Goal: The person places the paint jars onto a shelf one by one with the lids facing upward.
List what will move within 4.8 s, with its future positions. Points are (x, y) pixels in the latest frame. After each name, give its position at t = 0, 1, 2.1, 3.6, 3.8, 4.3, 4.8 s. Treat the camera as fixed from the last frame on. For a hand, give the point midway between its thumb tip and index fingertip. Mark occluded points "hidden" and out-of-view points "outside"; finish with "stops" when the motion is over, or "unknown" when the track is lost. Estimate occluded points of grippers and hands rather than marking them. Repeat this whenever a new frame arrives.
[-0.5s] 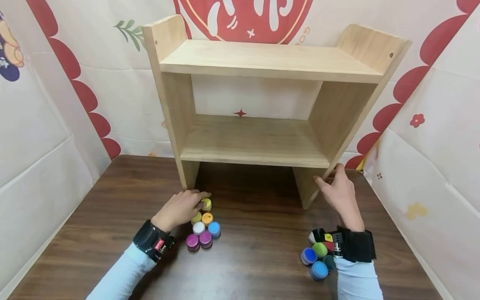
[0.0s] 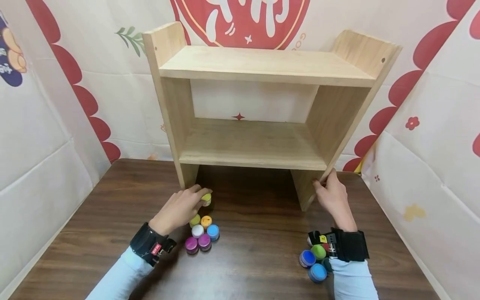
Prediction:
yellow paint jar: (206, 198) (176, 51) (181, 53) stops
yellow paint jar: (195, 220) (195, 220) (195, 220) (197, 214) (196, 213) (194, 211) (197, 182)
left hand: (217, 198) (185, 45) (189, 41) (206, 209) (205, 211) (205, 211) (206, 181)

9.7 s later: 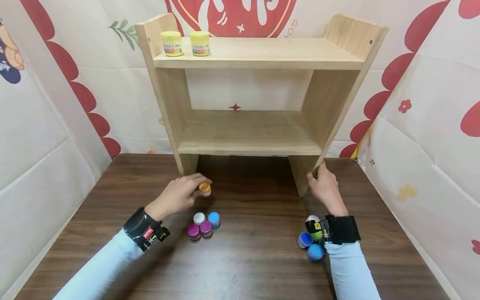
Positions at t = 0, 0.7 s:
orange paint jar: (205, 189) (224, 51)
left hand: (215, 188) (234, 47)

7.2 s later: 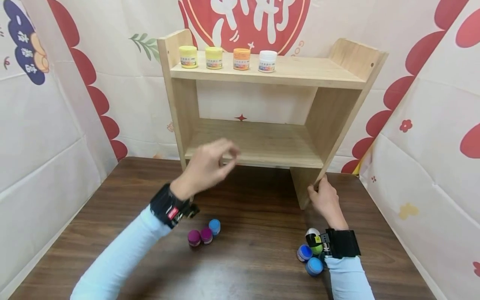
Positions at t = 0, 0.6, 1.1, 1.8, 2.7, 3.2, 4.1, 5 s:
light blue paint jar: (215, 227) (215, 226) (217, 222) (229, 192) (289, 66) (293, 66) stops
left hand: (246, 158) (225, 222) (227, 223) (239, 191) (298, 62) (303, 61) (304, 52) (225, 206)

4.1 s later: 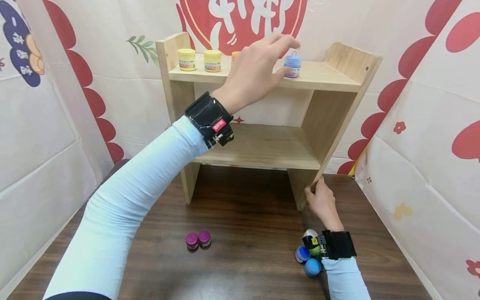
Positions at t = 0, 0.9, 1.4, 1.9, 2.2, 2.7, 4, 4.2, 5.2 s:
purple paint jar: (205, 238) (205, 238) (209, 228) (211, 224) (226, 201) (273, 142) (322, 68) stops
left hand: (301, 55) (223, 208) (218, 224) (222, 225) (235, 202) (280, 143) (333, 66) (332, 64) (241, 191)

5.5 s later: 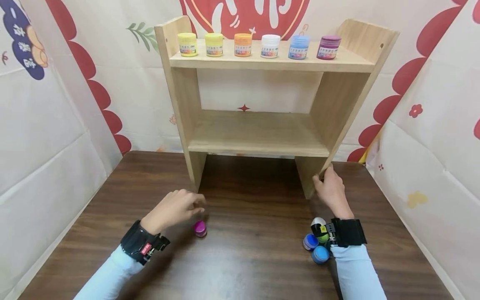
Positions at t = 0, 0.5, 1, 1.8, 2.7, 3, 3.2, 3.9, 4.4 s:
purple paint jar: (200, 228) (203, 222) (215, 211) (320, 91) (362, 51) (363, 49) (364, 50) (357, 49) (357, 49)
left hand: (214, 210) (214, 220) (228, 211) (333, 94) (375, 50) (376, 44) (376, 41) (347, 81) (241, 149)

